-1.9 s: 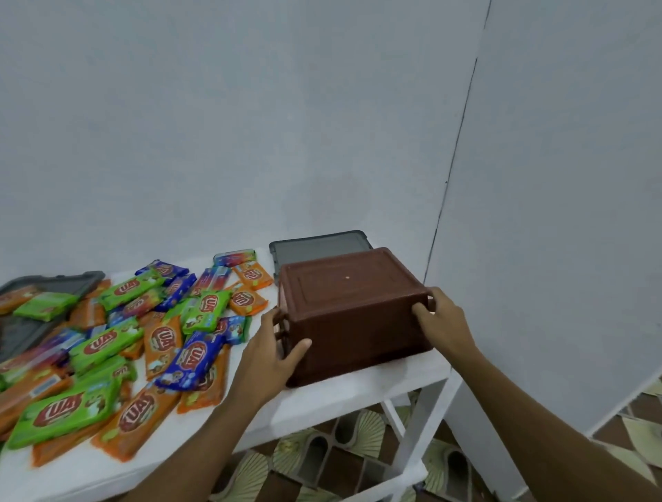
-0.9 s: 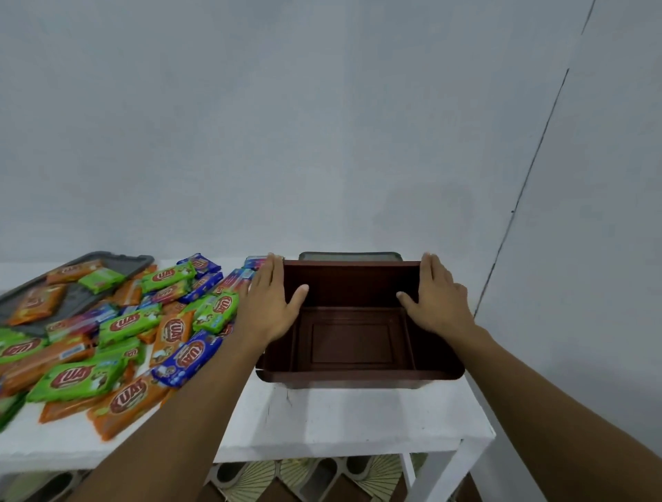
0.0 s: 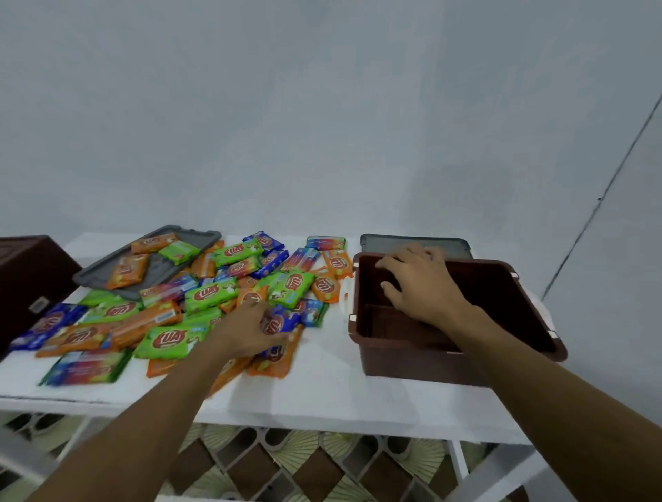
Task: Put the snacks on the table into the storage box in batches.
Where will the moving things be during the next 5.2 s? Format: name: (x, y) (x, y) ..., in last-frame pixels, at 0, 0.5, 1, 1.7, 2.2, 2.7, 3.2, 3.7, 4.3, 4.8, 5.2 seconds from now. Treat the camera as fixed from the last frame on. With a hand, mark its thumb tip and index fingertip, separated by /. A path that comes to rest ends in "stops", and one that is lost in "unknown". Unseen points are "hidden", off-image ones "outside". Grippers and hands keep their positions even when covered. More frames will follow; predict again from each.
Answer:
blue snack pack: (279, 323) (229, 321) (221, 345) (232, 307) (347, 258) (397, 319) (403, 317) (381, 312) stops
orange snack pack: (277, 354) (277, 354) (278, 354) (294, 302) (432, 278) (450, 321) (438, 317) (449, 318) (440, 316) stops
green snack pack: (171, 341) (171, 341) (171, 341) (171, 341) (171, 341) (171, 341) (171, 341) (171, 341) (175, 351) (165, 348) (185, 321)
orange snack pack: (230, 373) (230, 373) (230, 373) (230, 373) (230, 373) (230, 373) (230, 373) (230, 373) (230, 373) (223, 370) (251, 320)
left hand: (290, 334)/(270, 316) (226, 346)/(223, 301) (200, 338)/(246, 320) (225, 328)/(241, 287) (345, 279)/(347, 243) (387, 326)/(393, 293) (392, 326)/(400, 295) (387, 290)/(386, 282) (187, 333)/(199, 315) (170, 365)/(185, 320) (197, 342)/(206, 293)
right hand: (383, 281)/(379, 262) (277, 334)/(283, 320) (297, 357)/(267, 323) (296, 317)/(285, 278) (431, 300)/(436, 263) (467, 332)/(458, 298) (453, 326)/(443, 296) (426, 299)/(424, 281) (266, 312)/(257, 292) (229, 387)/(225, 345) (252, 345)/(254, 296)

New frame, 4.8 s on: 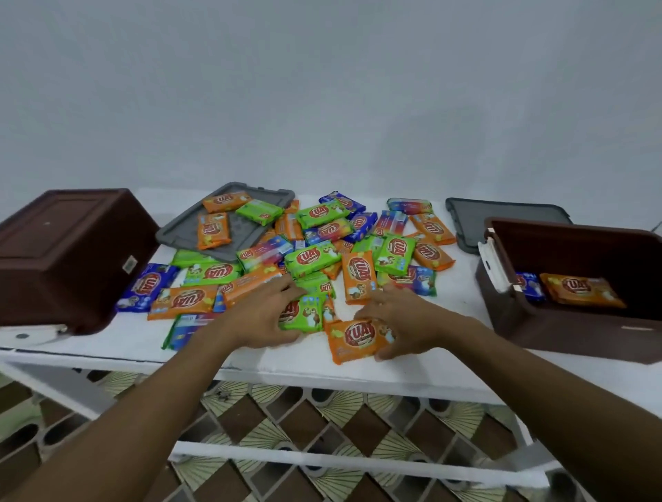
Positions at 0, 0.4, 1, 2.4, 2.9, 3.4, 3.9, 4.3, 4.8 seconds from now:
green snack pack: (302, 314) (332, 287) (570, 222) (539, 314) stops
orange snack pack: (358, 337) (397, 288) (615, 249) (602, 324) stops
orange snack pack: (359, 275) (359, 275) (359, 275) (359, 275) (364, 278) (344, 252) (392, 217) (522, 203) (527, 283)
green snack pack: (395, 254) (395, 254) (395, 254) (395, 254) (395, 254) (390, 245) (480, 203) (586, 242) (579, 285)
left hand: (305, 331)/(307, 284) (339, 308)/(336, 256) (565, 210)/(551, 208) (507, 248)/(501, 242) (357, 288)/(377, 244) (345, 248)/(349, 235) (390, 205)/(395, 202) (533, 225)/(523, 191) (534, 294)/(520, 263)
right hand: (371, 355)/(352, 311) (404, 313)/(391, 261) (607, 242)/(606, 237) (563, 242)/(546, 248) (434, 225)/(431, 229) (388, 251)/(401, 237) (463, 196)/(469, 204) (590, 269)/(577, 234) (599, 289)/(574, 262)

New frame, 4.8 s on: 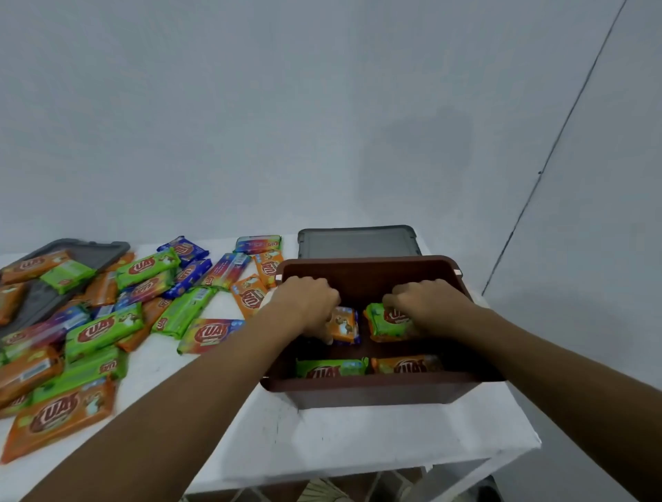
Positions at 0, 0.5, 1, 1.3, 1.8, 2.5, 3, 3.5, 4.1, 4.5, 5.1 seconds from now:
rainbow snack pack: (210, 335) (210, 335) (221, 336) (207, 320) (149, 308) (185, 266) (329, 325) (353, 361) (328, 366) stops
orange snack pack: (250, 296) (250, 296) (250, 296) (246, 300) (224, 315) (242, 258) (414, 344) (400, 361) (409, 365) stops
rainbow snack pack: (225, 270) (225, 270) (225, 270) (225, 270) (225, 270) (225, 270) (225, 270) (225, 270) (225, 270) (229, 262) (234, 250)
left hand: (335, 340)/(330, 304) (331, 315)/(327, 297) (212, 350)/(223, 313) (199, 341)/(213, 300) (147, 330)/(161, 278) (190, 292)/(183, 255) (350, 307)/(343, 309) (340, 359)/(340, 355) (334, 316)/(327, 299) (263, 278)/(261, 266) (232, 263)/(226, 241)
right hand: (401, 324)/(382, 296) (395, 311)/(379, 301) (268, 263)/(256, 271) (250, 286)/(248, 284) (226, 303)/(220, 278) (236, 287)/(246, 245) (403, 328)/(388, 327) (411, 352)/(396, 353) (394, 323)/(382, 317) (316, 259)/(311, 264) (270, 244)/(271, 237)

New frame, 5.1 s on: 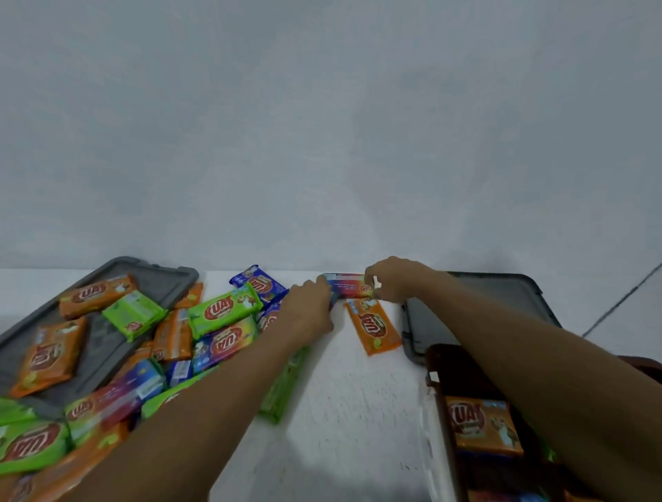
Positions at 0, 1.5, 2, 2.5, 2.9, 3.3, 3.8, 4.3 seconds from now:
rainbow snack pack: (329, 297) (457, 324) (515, 425) (512, 429) (505, 427) (485, 435) (475, 441) (475, 441)
rainbow snack pack: (349, 286) (585, 378) (596, 433) (598, 458) (601, 449) (588, 460) (640, 500) (640, 500)
green snack pack: (283, 385) (283, 385) (283, 385) (283, 385) (283, 385) (283, 385) (283, 385) (290, 349)
orange snack pack: (372, 325) (372, 325) (372, 325) (372, 325) (372, 325) (372, 325) (372, 325) (371, 339)
left hand: (329, 316)/(320, 285) (470, 299)/(476, 299) (512, 409)/(536, 381) (508, 456)/(508, 396) (495, 456)/(495, 390) (466, 461)/(466, 399) (402, 366)/(392, 375) (288, 366)/(280, 354)
right hand: (372, 292)/(368, 281) (584, 338)/(601, 326) (614, 409)/(613, 387) (609, 474)/(579, 414) (598, 463)/(576, 394) (582, 465)/(565, 407) (538, 404)/(560, 407) (376, 325)/(368, 324)

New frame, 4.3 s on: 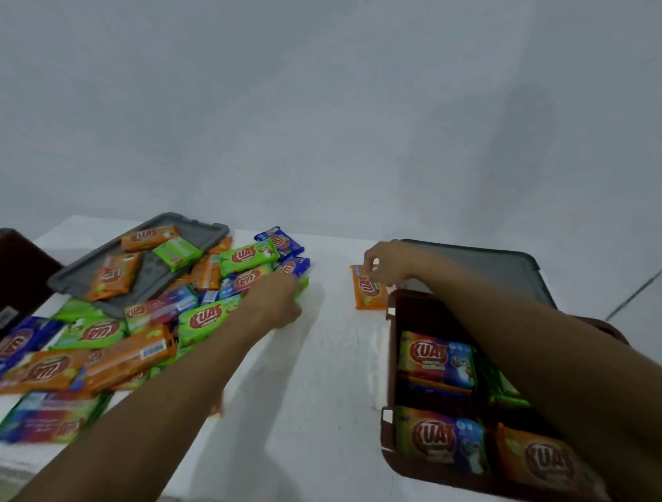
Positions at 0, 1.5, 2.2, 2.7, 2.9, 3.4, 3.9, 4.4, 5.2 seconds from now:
brown storage box: (496, 398) (496, 398) (496, 398) (496, 398) (496, 398) (494, 410) (447, 395) (458, 393) (458, 393)
green snack pack: (298, 287) (473, 370) (452, 430) (451, 431) (452, 431) (394, 426) stops
orange snack pack: (368, 288) (566, 419) (542, 444) (538, 442) (541, 444) (505, 441) stops
orange snack pack: (128, 358) (128, 358) (128, 358) (128, 358) (128, 358) (128, 358) (128, 358) (128, 358) (133, 342)
orange snack pack: (188, 432) (188, 432) (188, 432) (188, 432) (188, 432) (188, 432) (188, 432) (188, 432) (163, 409)
left hand: (295, 300)/(289, 291) (492, 357)/(494, 350) (468, 419)/(460, 413) (466, 420)/(459, 414) (467, 419)/(456, 414) (457, 398)/(460, 375) (396, 369)/(402, 334) (315, 329)/(316, 298) (114, 325)/(131, 327)
right hand: (372, 273)/(365, 274) (577, 417)/(544, 394) (563, 441)/(532, 426) (564, 448)/(527, 425) (563, 441)/(534, 430) (554, 412)/(521, 393) (506, 393)/(479, 377) (413, 339)/(397, 338) (161, 432)/(172, 371)

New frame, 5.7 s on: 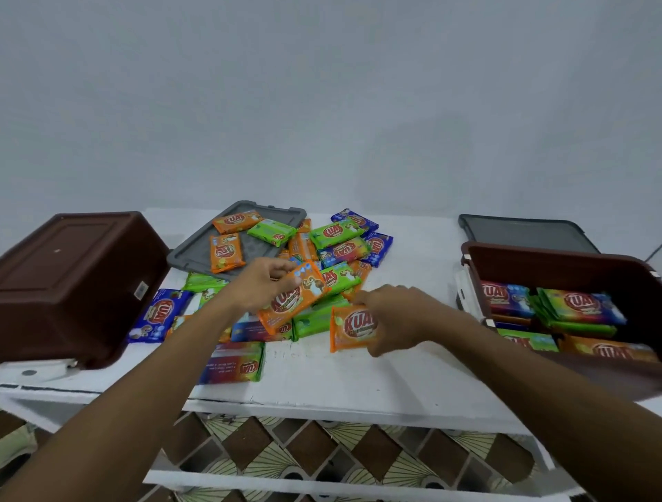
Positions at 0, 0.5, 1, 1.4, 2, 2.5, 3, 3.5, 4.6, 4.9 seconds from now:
orange snack pack: (294, 297) (459, 250) (521, 293) (518, 292) (506, 291) stops
orange snack pack: (354, 326) (560, 265) (580, 299) (575, 298) (571, 300) (585, 299) stops
green snack pack: (316, 318) (316, 318) (316, 318) (316, 318) (316, 318) (332, 313) (309, 291) (307, 266) (541, 337) (534, 338)
green snack pack: (339, 277) (339, 277) (339, 277) (339, 277) (339, 277) (339, 277) (344, 281) (362, 274) (608, 346) (605, 348)
left hand: (302, 278)/(300, 266) (490, 275)/(467, 230) (522, 308)/(524, 273) (519, 310)/(519, 274) (518, 275)/(499, 265) (341, 332)/(327, 292) (294, 275)/(295, 285) (313, 259)/(307, 243) (562, 341)/(534, 325) (548, 342)/(536, 323)
right hand: (365, 351)/(352, 305) (561, 294)/(553, 251) (594, 311)/(580, 282) (591, 317)/(586, 281) (581, 310)/(576, 291) (422, 268)/(414, 259) (343, 296)/(330, 271) (372, 294)/(360, 258) (617, 332)/(600, 331) (620, 330)/(592, 325)

